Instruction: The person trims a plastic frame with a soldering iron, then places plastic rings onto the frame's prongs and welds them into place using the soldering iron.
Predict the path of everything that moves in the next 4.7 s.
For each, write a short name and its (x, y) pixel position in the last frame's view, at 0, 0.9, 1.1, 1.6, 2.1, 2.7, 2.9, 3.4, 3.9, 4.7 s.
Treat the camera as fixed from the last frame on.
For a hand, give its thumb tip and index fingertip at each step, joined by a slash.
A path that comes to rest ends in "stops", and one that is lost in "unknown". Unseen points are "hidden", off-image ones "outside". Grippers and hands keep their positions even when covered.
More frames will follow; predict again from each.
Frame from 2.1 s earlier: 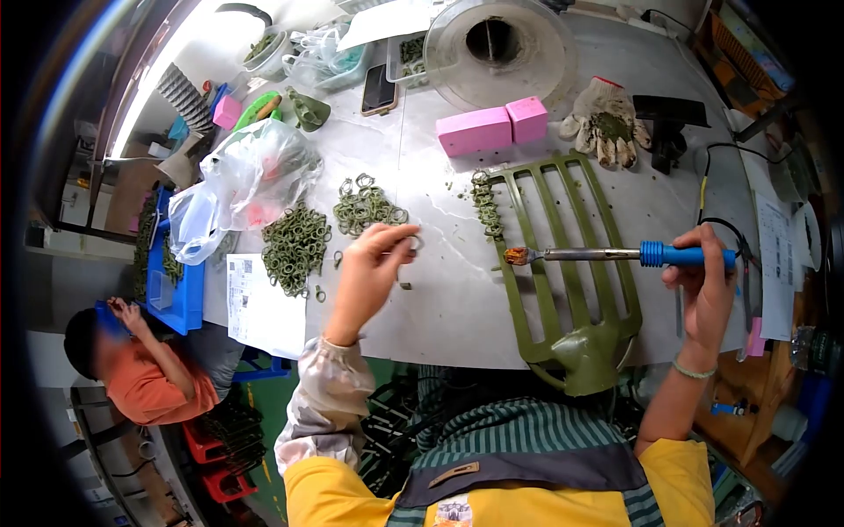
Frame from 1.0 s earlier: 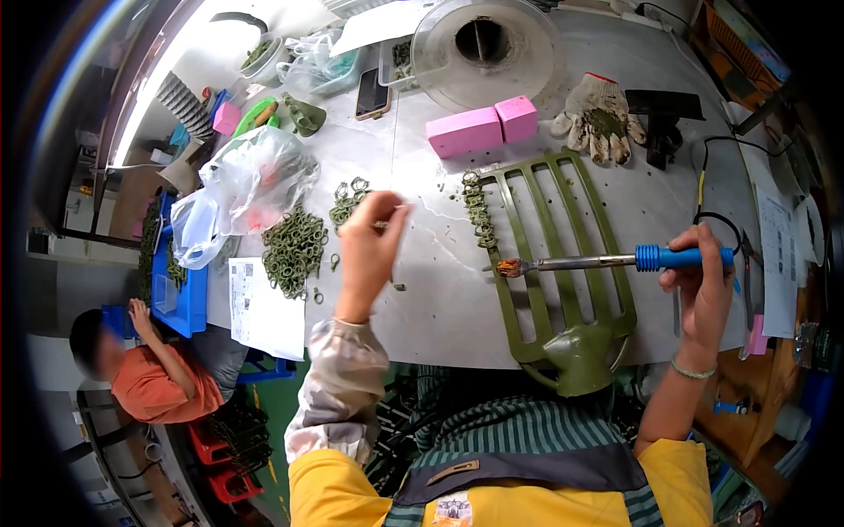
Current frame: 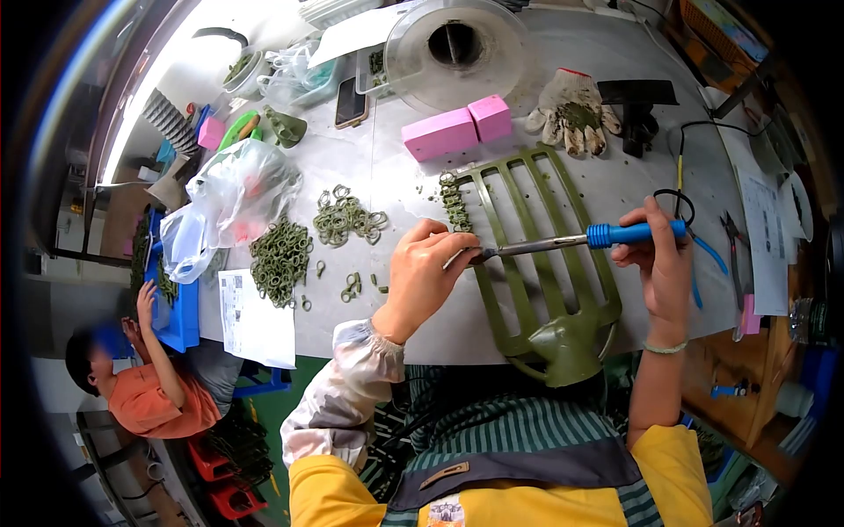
blue-handled soldering iron: (578, 240) (600, 258) (600, 258) (591, 253) (601, 257) (601, 267) (604, 266) (591, 260) (604, 277) (611, 278)
small green plastic ring: hidden (382, 226) (401, 245) (474, 265) (477, 263) hidden hidden hidden hidden hidden
small green plastic ring: hidden hidden hidden hidden hidden (368, 252) (413, 266) (483, 276) hidden hidden
left hand: (474, 253)/(473, 243) (380, 224)/(386, 212) (399, 244)/(400, 227) (470, 267)/(470, 259) (475, 264)/(475, 257) (376, 259)/(367, 240) (415, 272)/(419, 259) (481, 278)/(480, 266) (404, 236)/(398, 226) (454, 297)/(460, 284)
right hand: (652, 201)/(628, 217) (694, 215)/(666, 235) (695, 216)/(667, 236) (677, 210)/(652, 229) (687, 211)/(663, 228) (696, 222)/(668, 241) (699, 222)/(670, 242) (670, 216)/(643, 236) (696, 223)/(671, 251) (703, 231)/(676, 253)

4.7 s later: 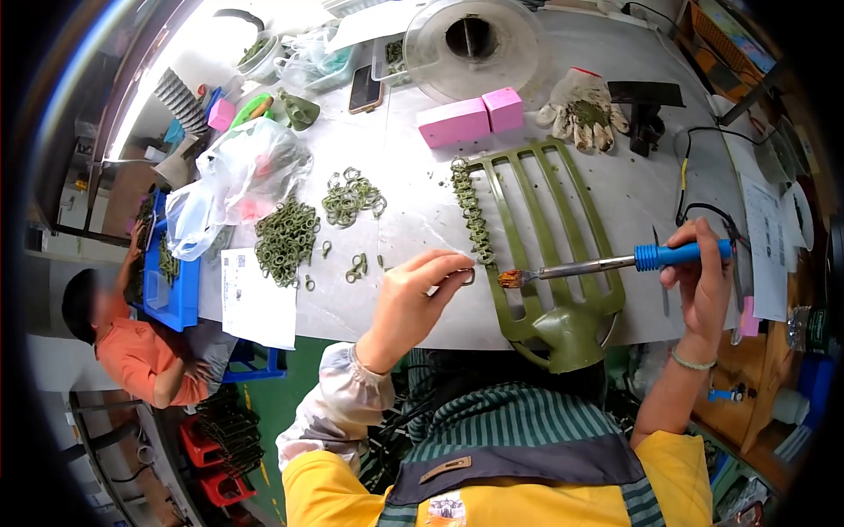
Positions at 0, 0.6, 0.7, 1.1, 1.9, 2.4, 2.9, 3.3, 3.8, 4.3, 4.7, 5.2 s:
blue-handled soldering iron: (617, 262) (602, 255) (609, 257) (633, 256) (592, 165) (599, 165) (599, 179) (603, 178) (592, 166) (600, 177) stops
small green plastic ring: (467, 275) (494, 273) (492, 272) (488, 271) hidden hidden hidden hidden hidden hidden hidden hidden
small green plastic ring: hidden hidden hidden hidden hidden hidden (354, 169) (396, 167) (495, 164) hidden hidden hidden
small green plastic ring: hidden hidden hidden hidden hidden hidden hidden hidden hidden (337, 169) (330, 174) (490, 160)
left hand: (462, 276)/(469, 262) (496, 273)/(496, 264) (495, 273)/(495, 263) (398, 211)/(403, 200) (481, 153)/(484, 142) (490, 159)/(490, 148) (346, 176)/(355, 165) (397, 165)/(396, 151) (492, 165)/(495, 156) (444, 134)/(440, 127) (333, 181)/(332, 170) (486, 173)/(489, 162)
right hand: (706, 219)/(680, 241) (679, 214)/(654, 235) (687, 215)/(662, 235) (721, 218)/(697, 237) (664, 141)/(641, 156) (670, 140)/(649, 155) (686, 151)/(661, 167) (687, 151)/(664, 165) (659, 143)/(638, 158) (682, 149)/(659, 162) (684, 151)/(660, 167) (676, 151)/(653, 166)

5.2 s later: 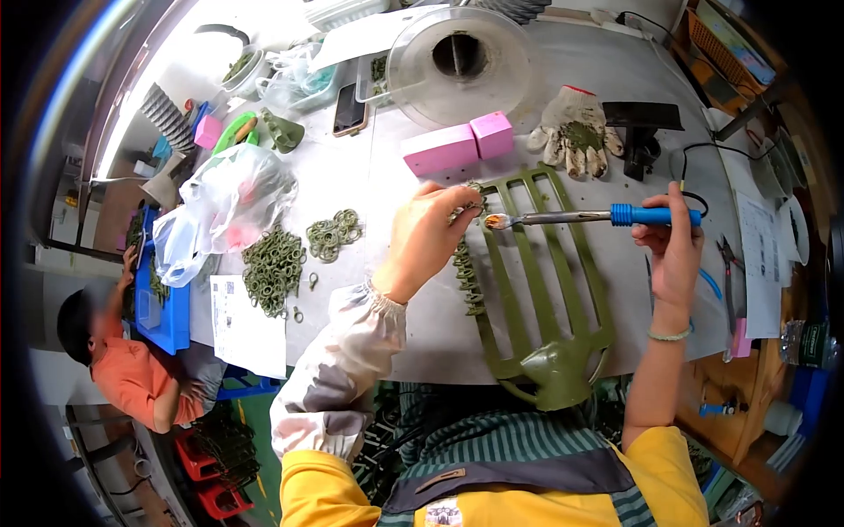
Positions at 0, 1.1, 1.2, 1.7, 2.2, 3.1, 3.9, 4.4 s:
blue-handled soldering iron: (593, 216) (600, 233) (600, 234) (606, 233) (595, 221) (605, 241) (604, 238) (613, 240)
small green plastic ring: hidden hidden (338, 216) (425, 220) (489, 220) hidden hidden hidden
small green plastic ring: hidden hidden hidden hidden hidden (347, 217) (488, 233) (492, 233)
left hand: (473, 211)/(476, 198) (337, 225)/(345, 209) (336, 222)/(340, 207) (420, 223)/(424, 206) (488, 222)/(489, 213) (349, 222)/(346, 211) (484, 236)/(489, 227) (490, 235)/(493, 223)
right hand: (675, 188)/(649, 202) (692, 201)/(664, 216) (693, 203)/(664, 217) (697, 205)/(668, 218) (672, 194)/(646, 208) (699, 208)/(671, 224) (688, 208)/(660, 222) (695, 208)/(669, 222)

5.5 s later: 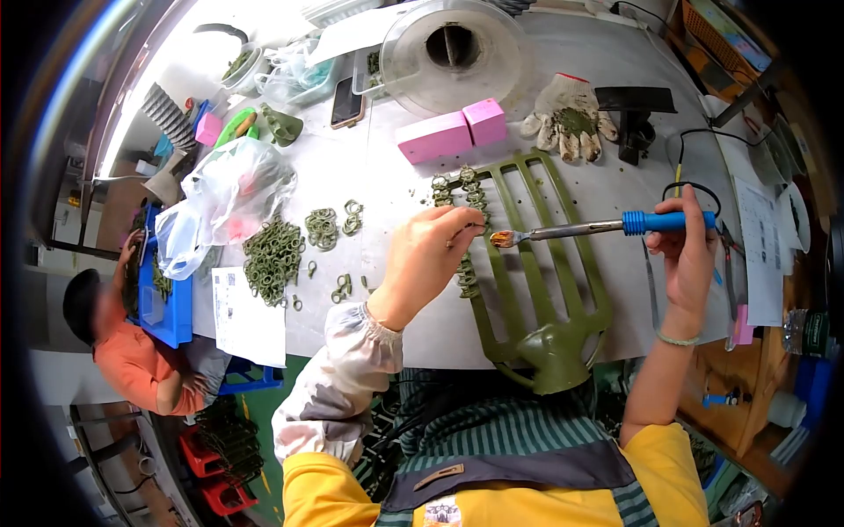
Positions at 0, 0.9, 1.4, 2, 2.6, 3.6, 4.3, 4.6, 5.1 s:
blue-handled soldering iron: (604, 227) (609, 237) (609, 240) (604, 236) (617, 241) (616, 247) (621, 249) (617, 255) (623, 259)
small green plastic ring: (353, 207) (344, 206) (339, 205) (491, 239) (493, 240) hidden hidden hidden hidden
small green plastic ring: hidden hidden hidden hidden hidden (469, 257) (500, 251) hidden hidden
small green plastic ring: hidden hidden hidden hidden hidden (350, 232) (350, 232) (357, 226) (333, 225)
left hand: (475, 231)/(478, 221) (372, 189)/(374, 179) (339, 206)/(340, 197) (484, 242)/(486, 232) (489, 239)/(491, 227) (464, 260)/(466, 247) (494, 253)/(497, 238) (352, 232)/(359, 214) (333, 234)/(334, 223)
right hand: (691, 191)/(664, 207) (699, 193)/(673, 216) (702, 200)/(674, 219) (689, 198)/(663, 216) (704, 200)/(679, 218) (707, 209)/(680, 226) (707, 204)/(681, 225) (710, 209)/(684, 230) (717, 217)/(690, 238)

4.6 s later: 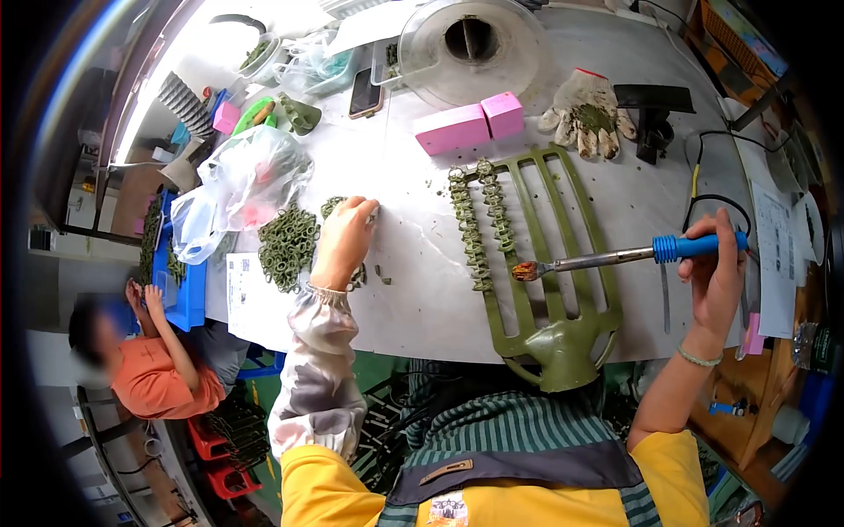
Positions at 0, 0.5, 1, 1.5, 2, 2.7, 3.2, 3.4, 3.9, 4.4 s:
blue-handled soldering iron: (632, 254) (637, 258) (626, 252) (639, 259) (633, 266) (637, 266) (630, 260) (641, 271) stops
small green plastic ring: (372, 215) (348, 213) (517, 264) (517, 261) hidden hidden hidden hidden hidden hidden
small green plastic ring: hidden hidden hidden hidden (335, 219) (507, 273) (518, 272) (517, 271) hidden hidden
small green plastic ring: hidden hidden hidden hidden hidden hidden hidden hidden (333, 237) (506, 286)
left hand: (367, 221)/(375, 203) (348, 223)/(350, 211) (509, 264)/(513, 254) (511, 262)/(514, 250) (339, 225)/(332, 212) (500, 279)/(506, 264) (514, 275)/(517, 263) (510, 273)/(512, 262) (329, 248)/(333, 235) (498, 288)/(501, 276)
right hand: (726, 211)/(699, 232) (733, 220)/(705, 240) (712, 213)/(685, 233) (728, 218)/(704, 236) (729, 222)/(704, 243) (727, 227)/(700, 245) (712, 217)/(685, 237) (733, 226)/(707, 246) (737, 236)/(711, 254) (730, 232)/(704, 251)

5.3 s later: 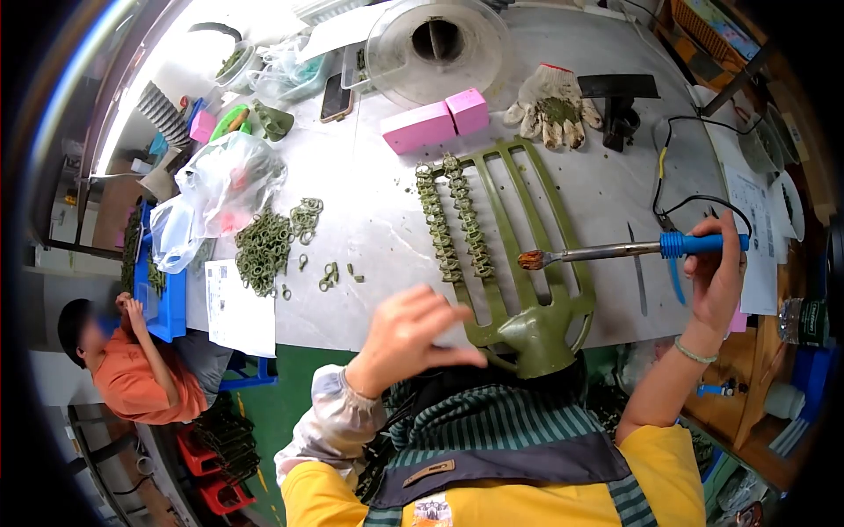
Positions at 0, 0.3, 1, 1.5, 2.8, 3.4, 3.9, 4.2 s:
blue-handled soldering iron: (636, 248) (635, 233) (604, 208) (556, 168) (544, 170) (542, 158) (543, 155) (544, 163)
green slotted plastic frame: (514, 252) (508, 254) (471, 252) stops
small green plastic ring: hidden hidden (305, 217) (381, 179) (441, 162) hidden hidden hidden
small green plastic ring: hidden hidden hidden hidden (318, 198) (435, 161) (443, 167) (442, 170)
left hand: (471, 346)/(464, 307) (466, 355)/(473, 320) (300, 240)/(305, 218) (367, 183)/(365, 172) (319, 202)/(308, 198) (426, 163)/(425, 151) (436, 164)/(437, 153) (327, 164)/(319, 163)
right hand: (731, 214)/(705, 229) (734, 208)/(708, 220) (710, 180)/(682, 191) (646, 135)/(621, 151) (630, 130)/(608, 147) (619, 123)/(597, 141) (621, 119)/(598, 138) (631, 121)/(608, 141)

